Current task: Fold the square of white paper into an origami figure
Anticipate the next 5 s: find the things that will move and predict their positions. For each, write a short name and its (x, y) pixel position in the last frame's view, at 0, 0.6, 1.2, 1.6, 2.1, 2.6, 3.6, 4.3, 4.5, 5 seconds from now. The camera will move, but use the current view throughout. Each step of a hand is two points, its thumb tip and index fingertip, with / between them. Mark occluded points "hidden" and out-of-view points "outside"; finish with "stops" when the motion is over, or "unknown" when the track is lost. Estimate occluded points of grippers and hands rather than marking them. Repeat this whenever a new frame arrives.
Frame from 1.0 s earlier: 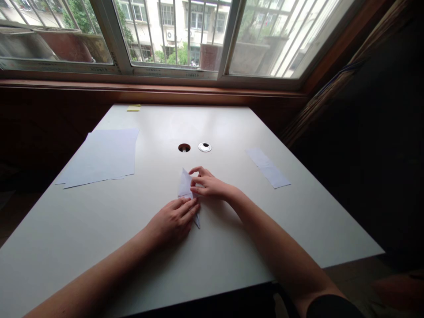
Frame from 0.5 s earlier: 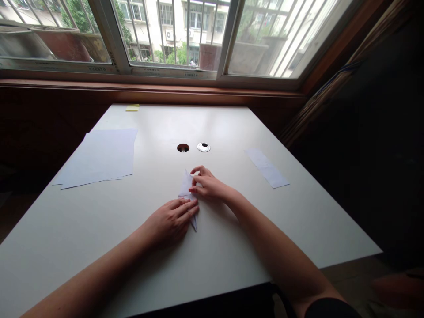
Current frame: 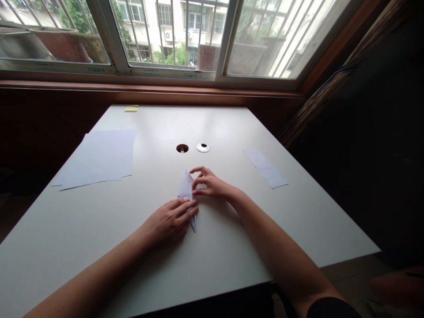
left hand: (187, 222)/(199, 210) (178, 217)/(195, 213) (178, 209)/(186, 203) (178, 203)/(180, 204) (176, 202)/(178, 204) (177, 200)/(176, 204) (174, 198)/(169, 199) (173, 212)/(187, 207) (175, 213)/(191, 210) (175, 214)/(194, 208)
right hand: (194, 194)/(195, 192) (199, 202)/(198, 198) (195, 197)/(195, 196) (194, 194)/(195, 194) (191, 197)/(190, 197) (189, 195)/(192, 196) (187, 192)/(192, 192) (195, 188)/(198, 189) stops

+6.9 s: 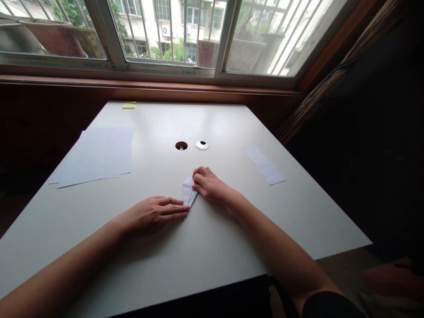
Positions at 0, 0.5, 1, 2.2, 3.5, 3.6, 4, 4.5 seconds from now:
left hand: (169, 216)/(190, 215) (170, 216)/(189, 218) (171, 217)/(189, 218) (171, 221)/(187, 221) (188, 216)/(202, 207) (188, 216)/(201, 207) (189, 213)/(200, 201) (181, 218)/(196, 210)
right hand: (194, 186)/(195, 186) (194, 186)/(195, 186) (194, 186)/(195, 186) (194, 186)/(196, 186) (201, 181)/(203, 179) (202, 179)/(204, 177) (196, 182)/(202, 180) (193, 184)/(199, 183)

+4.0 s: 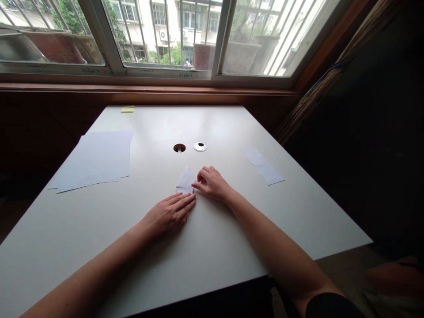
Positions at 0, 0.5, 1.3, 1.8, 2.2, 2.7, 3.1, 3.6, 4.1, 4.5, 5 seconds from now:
folded white origami paper: (185, 186) (185, 189) (184, 191) (185, 192) (186, 189) (186, 190) (187, 190) (185, 190) (186, 202) stops
left hand: (186, 215)/(198, 203) (179, 220)/(194, 212) (176, 229)/(191, 225) (170, 220)/(183, 217) (180, 222)/(196, 214) (182, 222)/(197, 215) (180, 220)/(196, 214) (179, 216)/(193, 210) (176, 207)/(185, 201) (179, 213)/(188, 208) (181, 213)/(187, 206)
right hand: (194, 184)/(200, 182) (191, 186)/(197, 185) (191, 186)/(198, 185) (191, 186)/(198, 185) (191, 187)/(197, 185) (194, 180)/(200, 180) (196, 176)/(200, 178) (190, 192)/(195, 188) (187, 198)/(187, 196) (188, 199)/(186, 199) (199, 205)/(196, 200)

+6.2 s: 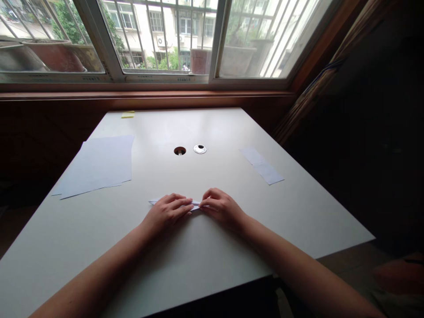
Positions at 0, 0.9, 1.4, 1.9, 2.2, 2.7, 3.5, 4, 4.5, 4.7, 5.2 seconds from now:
left hand: (186, 213)/(195, 207) (182, 214)/(182, 216) (176, 215)/(179, 217) (175, 214)/(183, 215) (175, 213)/(182, 215) (182, 211)/(186, 210) (184, 204)/(183, 207) stops

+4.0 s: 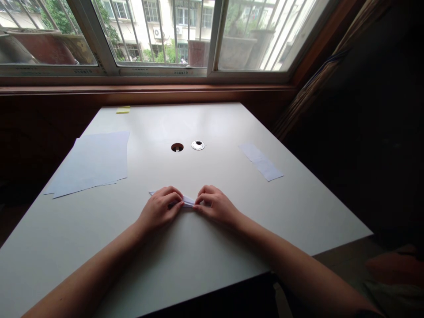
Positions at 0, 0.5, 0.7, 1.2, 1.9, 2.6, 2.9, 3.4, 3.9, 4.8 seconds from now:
left hand: (182, 202)/(182, 206) (179, 201)/(179, 204) (179, 200)/(179, 203) (181, 200)/(180, 204) (178, 199)/(177, 203) (179, 199)/(182, 199) (179, 200)/(181, 202) (175, 198)/(178, 200) (179, 200)/(180, 198) (177, 206)/(194, 201)

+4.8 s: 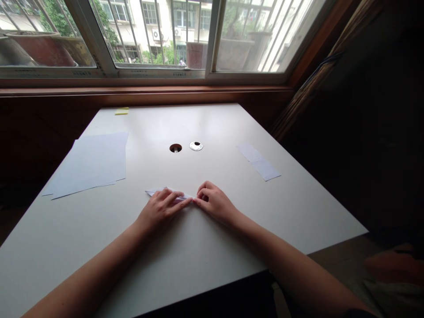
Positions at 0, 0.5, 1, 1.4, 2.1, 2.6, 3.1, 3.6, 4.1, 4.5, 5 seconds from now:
left hand: (175, 206)/(191, 201) (178, 210)/(192, 200) (179, 210)/(193, 199) (180, 210)/(192, 199) (180, 211)/(193, 199) (180, 211)/(192, 199) (183, 212)/(195, 200) stops
right hand: (195, 200)/(200, 204) (201, 197)/(201, 195) (204, 201)/(198, 199) (204, 202)/(198, 202) (201, 200)/(203, 202) (208, 196)/(204, 195) (199, 198)/(200, 201) (200, 198)/(200, 200) (203, 199)/(201, 200) (204, 202)/(197, 201) (200, 203)/(196, 202)

